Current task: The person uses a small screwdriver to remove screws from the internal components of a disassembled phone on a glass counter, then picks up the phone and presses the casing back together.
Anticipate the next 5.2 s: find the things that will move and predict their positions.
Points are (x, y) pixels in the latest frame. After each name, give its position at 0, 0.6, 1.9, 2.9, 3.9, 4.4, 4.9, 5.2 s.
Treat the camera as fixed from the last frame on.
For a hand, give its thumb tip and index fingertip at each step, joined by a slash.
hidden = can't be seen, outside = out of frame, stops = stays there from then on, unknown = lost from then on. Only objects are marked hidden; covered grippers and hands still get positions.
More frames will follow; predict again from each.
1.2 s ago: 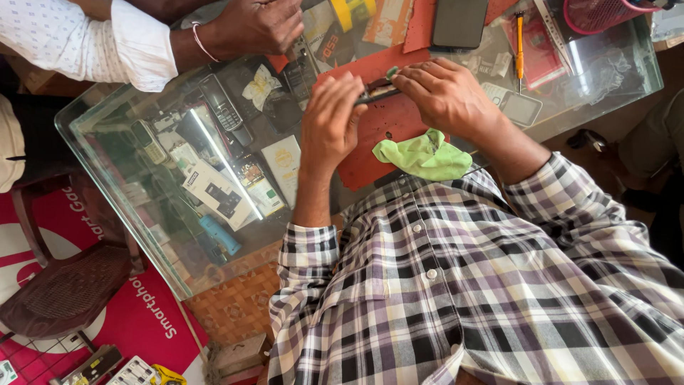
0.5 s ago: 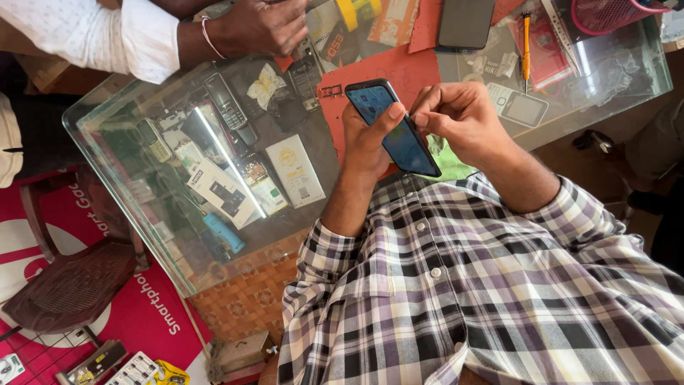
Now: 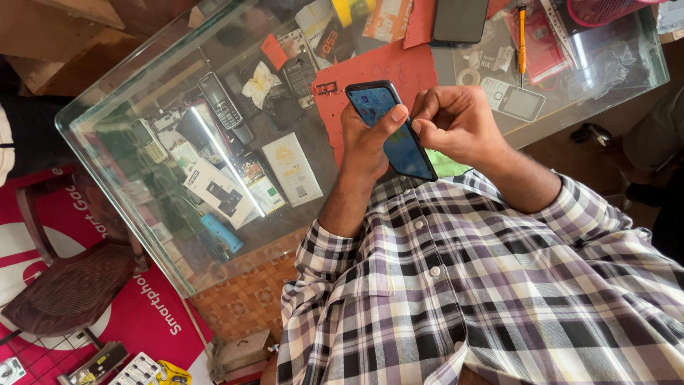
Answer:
black smartphone with blue screen: (391, 130) (393, 132) (392, 133) (392, 132) (395, 138) (399, 154) (402, 156) (403, 160)
left hand: (401, 109)/(388, 109) (401, 111)/(390, 110) (405, 113)/(394, 113) (411, 117)/(400, 113) (404, 135)/(385, 130) (410, 158)/(386, 145) (410, 157)/(386, 150) (405, 163)/(384, 152)
right hand: (416, 125)/(428, 130) (416, 128)/(429, 133) (422, 132)/(421, 131) (428, 131)/(428, 124) (428, 139)/(432, 137) (431, 150)/(436, 146) (429, 151)/(438, 146) (427, 158)/(437, 150)

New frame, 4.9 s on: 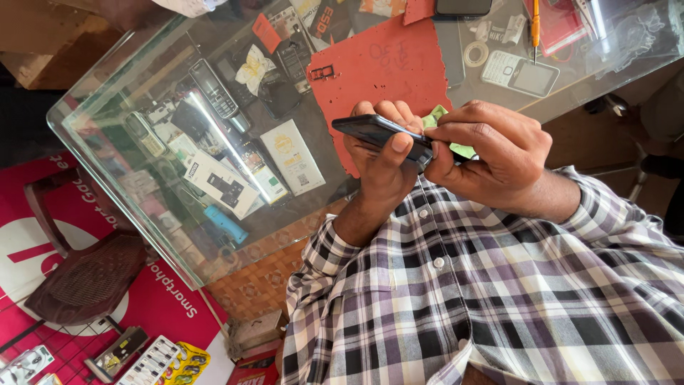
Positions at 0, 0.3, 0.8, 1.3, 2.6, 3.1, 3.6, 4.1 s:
black smartphone with blue screen: (398, 139) (400, 143) (398, 159) (399, 149) (370, 110) (405, 124) (403, 120) (408, 125)
left hand: (407, 139)/(381, 133) (402, 146)/(379, 135) (396, 171)/(381, 144) (396, 154)/(376, 137) (355, 89)/(351, 97) (417, 105)/(405, 102) stops
right hand: (426, 133)/(436, 126) (424, 140)/(434, 131) (420, 157)/(431, 146) (425, 161)/(434, 147) (424, 132)/(432, 122) (438, 116)/(443, 122) stops

